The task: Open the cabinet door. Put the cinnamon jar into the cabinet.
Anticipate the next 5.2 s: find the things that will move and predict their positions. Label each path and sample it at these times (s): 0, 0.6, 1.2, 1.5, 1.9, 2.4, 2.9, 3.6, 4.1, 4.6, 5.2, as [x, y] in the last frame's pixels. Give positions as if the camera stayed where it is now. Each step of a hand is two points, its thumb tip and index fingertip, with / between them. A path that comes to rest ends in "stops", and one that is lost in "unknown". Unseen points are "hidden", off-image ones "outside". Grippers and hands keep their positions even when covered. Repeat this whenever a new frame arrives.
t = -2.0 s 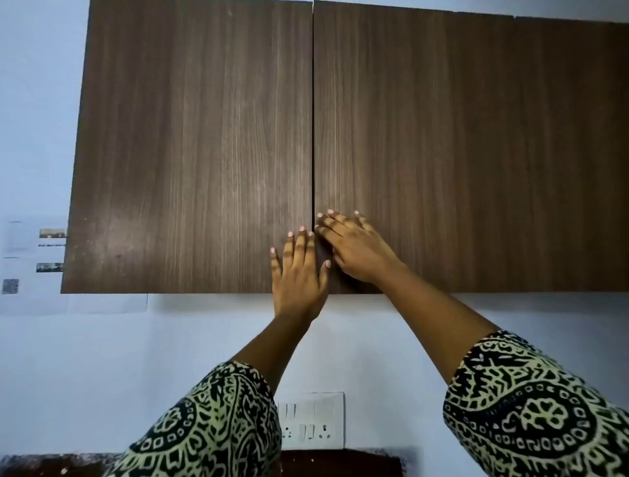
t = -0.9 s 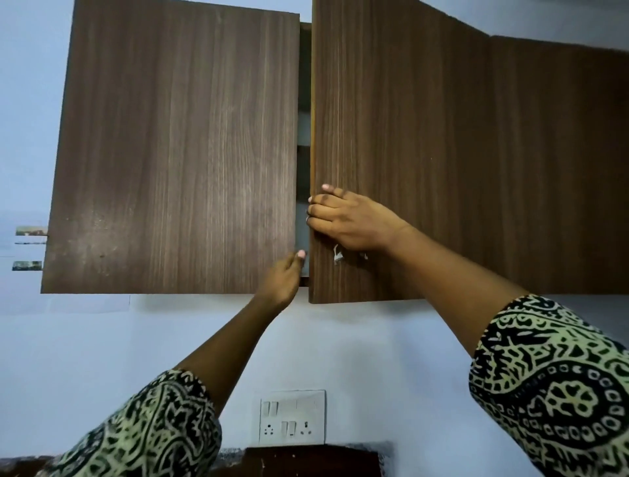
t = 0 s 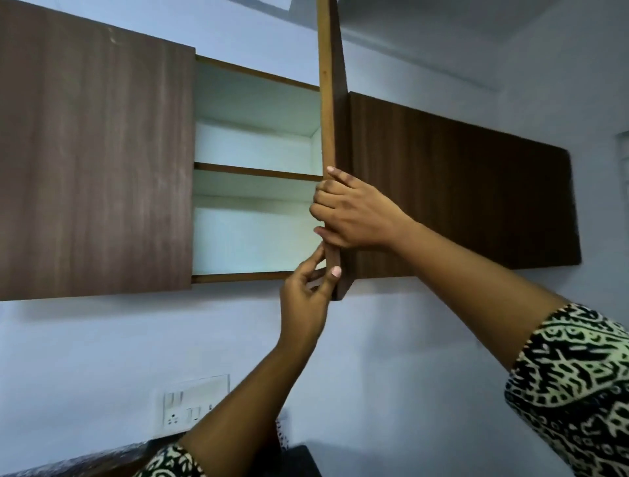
brown wooden cabinet door: [339, 157] [396, 148] [399, 152] [404, 175] [404, 175] [404, 175] [404, 175] hidden hidden hidden hidden
brown wooden cabinet door: [84, 152] [84, 152] [84, 152] [84, 152] [72, 158] [69, 156] [18, 136] outside outside outside hidden
left hand: [339, 266]/[326, 242] [511, 263]/[473, 224] [483, 268]/[466, 238] [317, 259]/[322, 252] [202, 239]/[205, 238] [191, 242]/[188, 240] [120, 227]/[98, 224] outside outside outside outside
right hand: [321, 228]/[329, 215] [483, 223]/[464, 202] [474, 225]/[463, 207] [340, 259]/[332, 261] [214, 258]/[207, 252] [195, 262]/[184, 254] [94, 264]/[91, 248] outside unknown

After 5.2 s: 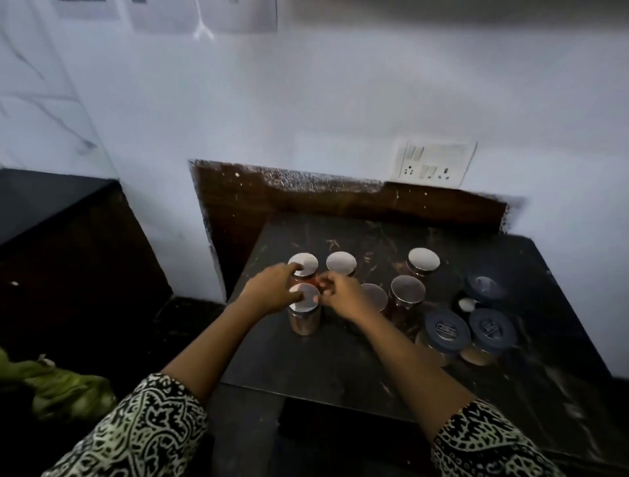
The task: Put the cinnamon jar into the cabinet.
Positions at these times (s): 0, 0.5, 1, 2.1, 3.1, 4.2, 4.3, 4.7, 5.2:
cinnamon jar with steel lid: [305, 310] [309, 300] [319, 266] [485, 151] [543, 109] outside outside outside outside
left hand: [306, 295]/[302, 268] [313, 313]/[301, 281] [328, 277]/[314, 240] [474, 151]/[457, 151] [510, 132]/[501, 121] outside outside outside outside
right hand: [315, 300]/[316, 285] [313, 323]/[317, 292] [326, 281]/[333, 251] [494, 173]/[470, 161] [550, 137]/[547, 110] outside outside outside outside

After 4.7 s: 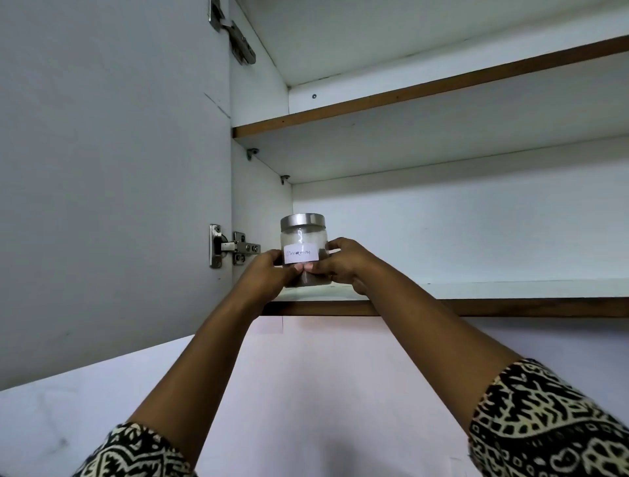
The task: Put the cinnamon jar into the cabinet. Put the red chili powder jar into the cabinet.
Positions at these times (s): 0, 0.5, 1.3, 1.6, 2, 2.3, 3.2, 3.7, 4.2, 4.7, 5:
cinnamon jar with steel lid: [305, 250] [287, 262] [282, 264] stops
left hand: [300, 266]/[295, 255] [277, 279]/[268, 275] [278, 286]/[274, 269] [282, 427]/[281, 392] outside outside outside outside/[460, 427] outside/[599, 475] outside outside
right hand: [302, 272]/[320, 251] [272, 283]/[298, 265] [284, 284]/[300, 256] [292, 452]/[296, 408] outside outside outside outside/[545, 441] outside outside outside

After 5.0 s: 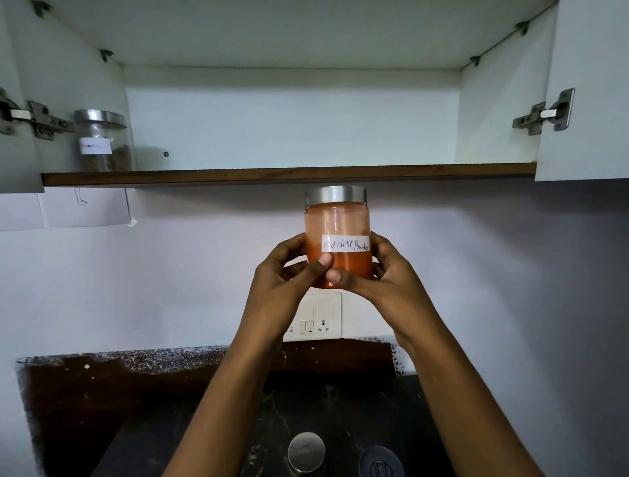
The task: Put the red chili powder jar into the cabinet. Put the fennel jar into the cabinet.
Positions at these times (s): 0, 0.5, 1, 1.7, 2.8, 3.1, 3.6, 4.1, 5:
red chili powder jar: [338, 237] [327, 220] [247, 152] [151, 133] [153, 146] stops
fennel jar with steel lid: outside outside outside outside outside outside outside outside [257, 305]
left hand: [328, 256]/[316, 233] [331, 248]/[309, 211] [248, 182]/[226, 150] [137, 148]/[139, 140] [139, 155]/[133, 140] [119, 228]/[118, 207] outside/[179, 438] outside/[189, 470] [263, 284]/[255, 274]
right hand: [328, 268]/[355, 223] [338, 258]/[351, 206] [245, 192]/[262, 149] [140, 156]/[165, 141] [138, 160]/[159, 141] [130, 234]/[143, 210] outside/[196, 454] outside/[206, 467] [256, 326]/[285, 267]

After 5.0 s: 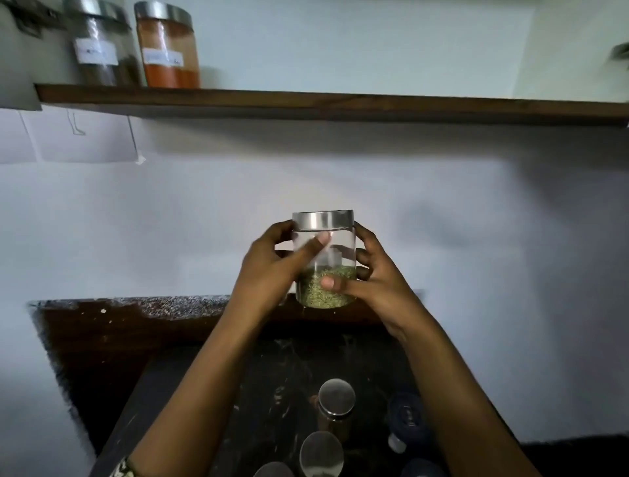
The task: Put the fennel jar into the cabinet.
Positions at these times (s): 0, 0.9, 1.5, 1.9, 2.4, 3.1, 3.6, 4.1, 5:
fennel jar with steel lid: [324, 259] [472, 216] [487, 189] [469, 166] [315, 1] [229, 49] [226, 56] [224, 54] hidden
left hand: [334, 235]/[310, 223] [453, 219]/[435, 208] [451, 196]/[432, 193] [459, 200]/[414, 161] [316, 40]/[309, 15] [232, 69]/[215, 74] [229, 76]/[207, 75] [224, 72]/[204, 73] [265, 420]/[268, 375]
right hand: [321, 282]/[345, 217] [472, 255]/[455, 201] [496, 228]/[481, 175] [469, 217]/[466, 148] [308, 60]/[327, 19] [227, 89]/[249, 72] [223, 94]/[246, 86] [228, 89]/[252, 80] [263, 452]/[266, 414]

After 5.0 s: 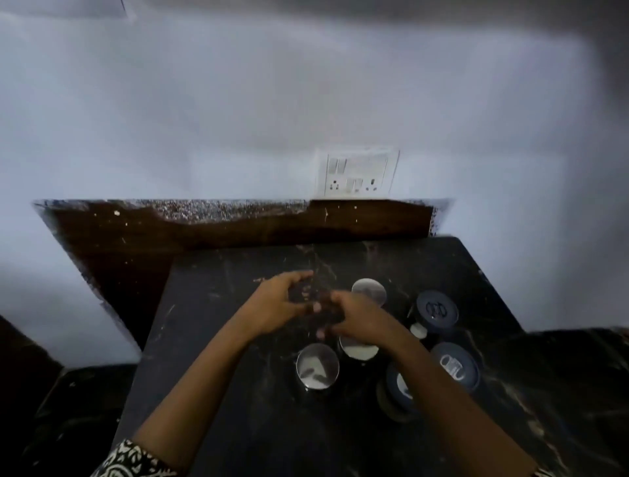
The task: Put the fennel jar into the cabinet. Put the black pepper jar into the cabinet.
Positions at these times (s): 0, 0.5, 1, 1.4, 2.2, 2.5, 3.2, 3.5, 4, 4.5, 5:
black pepper jar with steel lid: [316, 375] [316, 372] [359, 267] [512, 113] outside outside outside outside outside outside outside
left hand: [319, 309]/[314, 270] [321, 394]/[314, 337] [360, 268]/[349, 224] [492, 75]/[461, 70] outside/[598, 14] outside/[601, 22] outside outside outside outside outside
right hand: [318, 335]/[314, 305] [326, 385]/[314, 332] [367, 271]/[362, 217] [466, 164]/[487, 70] outside outside outside outside outside outside outside

